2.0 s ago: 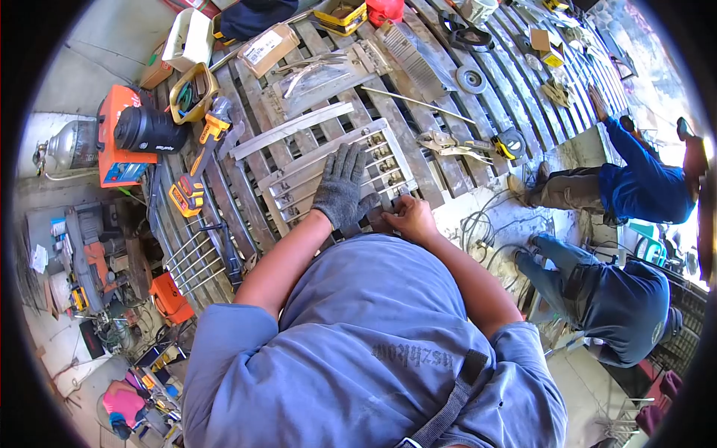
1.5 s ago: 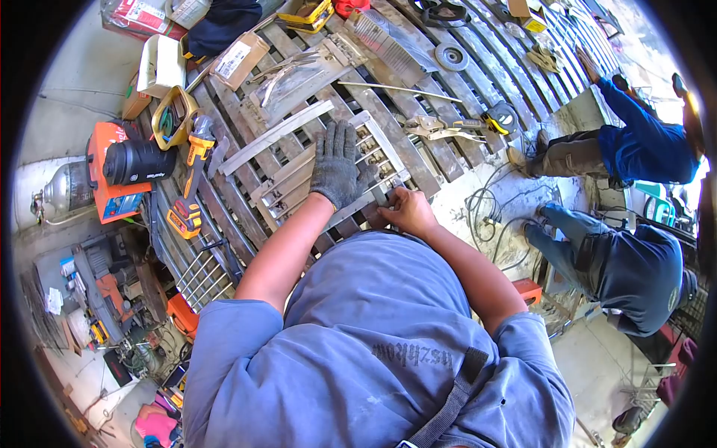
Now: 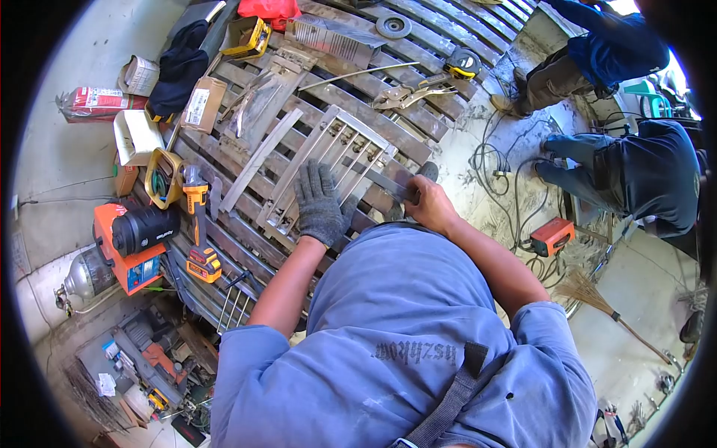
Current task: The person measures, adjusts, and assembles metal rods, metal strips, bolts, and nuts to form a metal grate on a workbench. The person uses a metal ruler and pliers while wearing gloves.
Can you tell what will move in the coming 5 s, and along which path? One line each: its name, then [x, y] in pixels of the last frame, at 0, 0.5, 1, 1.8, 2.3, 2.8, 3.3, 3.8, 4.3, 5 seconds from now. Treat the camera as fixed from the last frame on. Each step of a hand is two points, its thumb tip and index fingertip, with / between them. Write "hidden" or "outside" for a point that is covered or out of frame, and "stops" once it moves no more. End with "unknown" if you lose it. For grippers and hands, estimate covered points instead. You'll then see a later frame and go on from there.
flat dark metal strip: [390, 186] [388, 185] [383, 183] [409, 128] [400, 166] [375, 177] [395, 189] [421, 180] [410, 175] [410, 174]
right hand: [408, 205]/[410, 189] [405, 203]/[403, 184] [396, 198]/[387, 183] [416, 129]/[412, 123] [397, 173]/[402, 164] [388, 191]/[390, 172] [428, 209]/[432, 202] [448, 207]/[446, 201] [434, 196]/[432, 198] [434, 196]/[435, 194]

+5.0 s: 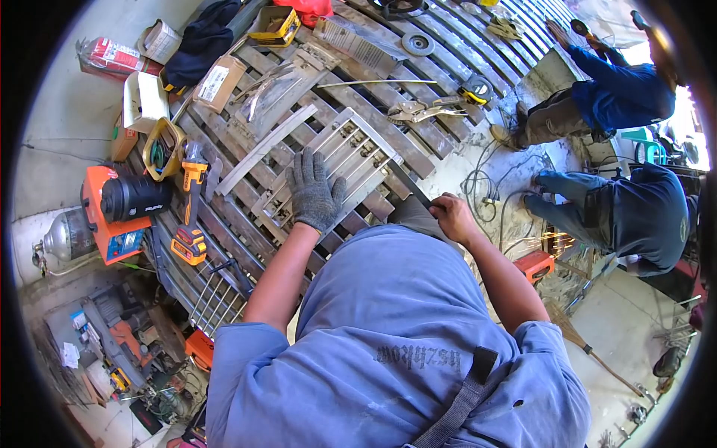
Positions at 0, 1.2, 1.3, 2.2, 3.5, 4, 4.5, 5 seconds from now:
flat dark metal strip: [411, 186] [409, 186] [409, 185] [409, 185] [412, 125] [327, 95] [315, 99] [322, 99]
right hand: [432, 210]/[432, 208] [430, 211]/[429, 208] [429, 211]/[428, 206] [433, 206]/[430, 203] [436, 137]/[434, 134] [350, 88]/[349, 89] [341, 96]/[341, 91] [416, 100]/[411, 95]

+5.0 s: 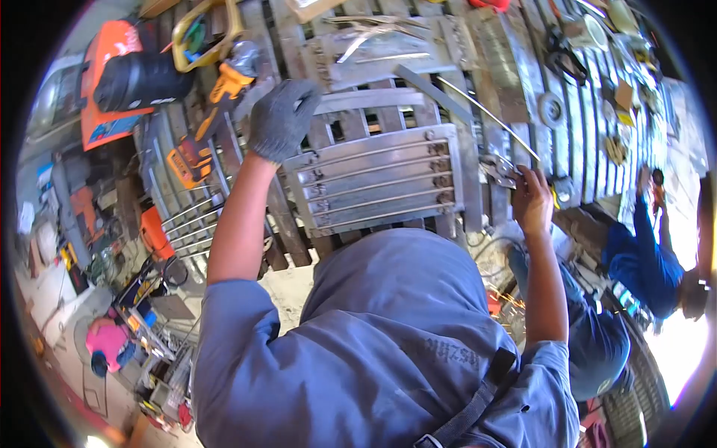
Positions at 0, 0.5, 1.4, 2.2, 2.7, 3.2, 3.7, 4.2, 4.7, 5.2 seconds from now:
left hand: [317, 97]/[313, 88] [364, 199]/[367, 188] [420, 229]/[425, 219] [388, 154]/[384, 150] [434, 137]/[430, 132] [426, 138]/[430, 132] [434, 130]/[433, 125] stops
right hand: [518, 177]/[518, 169] [446, 222]/[448, 211] [437, 244]/[429, 223] [492, 172]/[489, 163] [488, 162]/[486, 149] stops

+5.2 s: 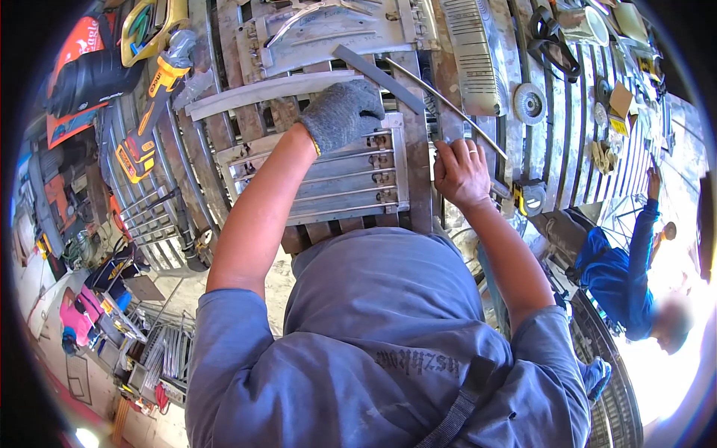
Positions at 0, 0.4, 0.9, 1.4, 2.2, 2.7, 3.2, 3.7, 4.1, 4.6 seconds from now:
metal rod grate: [319, 170] [319, 170] [319, 170] [319, 170] [319, 170] [319, 170] [318, 174] [318, 184] [254, 118] [252, 112]
left hand: [376, 119]/[376, 115] [376, 123]/[378, 115] [374, 123]/[377, 114] [369, 124]/[372, 116] [356, 133]/[372, 121] [362, 157]/[360, 121] [355, 208]/[352, 146] [362, 234]/[351, 159] [306, 148]/[262, 64] [300, 129]/[294, 84]
right hand: [441, 157]/[439, 144] [442, 159]/[440, 146] [443, 159]/[442, 148] [445, 153]/[447, 141] [424, 122]/[426, 108] [414, 120]/[421, 110] [398, 118]/[413, 101] [398, 115]/[410, 95] [408, 113]/[422, 103] [420, 109]/[421, 105]

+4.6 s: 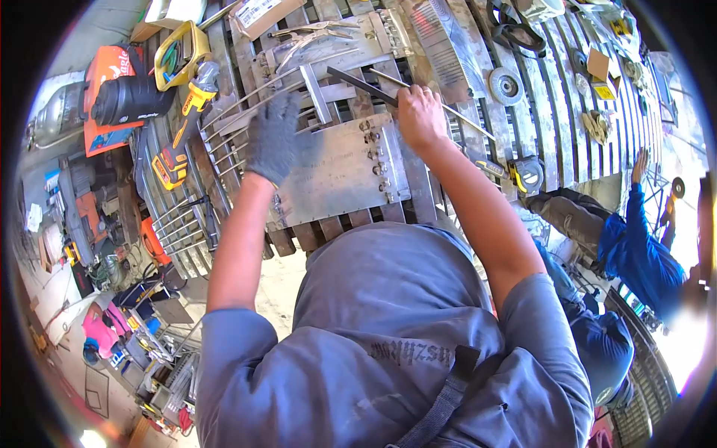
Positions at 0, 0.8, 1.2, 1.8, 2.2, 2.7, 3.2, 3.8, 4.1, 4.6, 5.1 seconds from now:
flat dark metal strip: [365, 87] [436, 159] [402, 160] [389, 157] [389, 158] [389, 158] [389, 158] [389, 158] [391, 156] [470, 149] [495, 172]
left hand: [306, 131]/[297, 94] [365, 132]/[366, 128] [366, 130]/[369, 125] [367, 130]/[370, 126] [367, 129]/[370, 125] [366, 130]/[369, 125] [370, 128]/[369, 124] [371, 129]/[370, 124] [371, 129]/[369, 123] [368, 131]/[365, 122] [365, 162]/[359, 150]
right hand: [404, 105]/[405, 102] [421, 198]/[428, 177] [406, 191]/[409, 178] [399, 181]/[400, 170] [399, 180]/[401, 171] [399, 180]/[401, 171] [398, 181]/[400, 166] [399, 179]/[397, 158] [401, 179]/[401, 162] [472, 160]/[461, 154] [502, 176]/[489, 172]

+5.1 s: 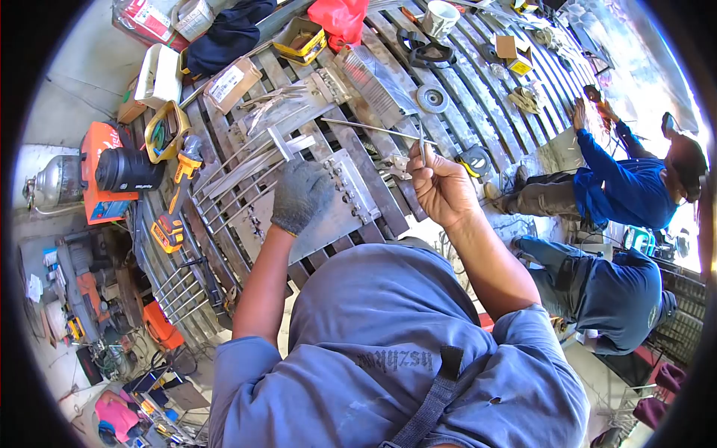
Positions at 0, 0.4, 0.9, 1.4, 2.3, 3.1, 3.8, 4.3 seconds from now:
flat dark metal strip: [422, 146] [424, 156] [370, 173] [353, 184] stops
left hand: [330, 182]/[323, 175] [315, 183]/[311, 175] [321, 173]/[319, 167] [320, 176]/[318, 167] [320, 178]/[321, 169] [323, 170]/[321, 163] [331, 163]/[329, 163] [330, 164]/[329, 164]
right hand: [428, 145]/[418, 147] [423, 162]/[417, 147] [371, 193]/[375, 180] [364, 193]/[365, 186] stops

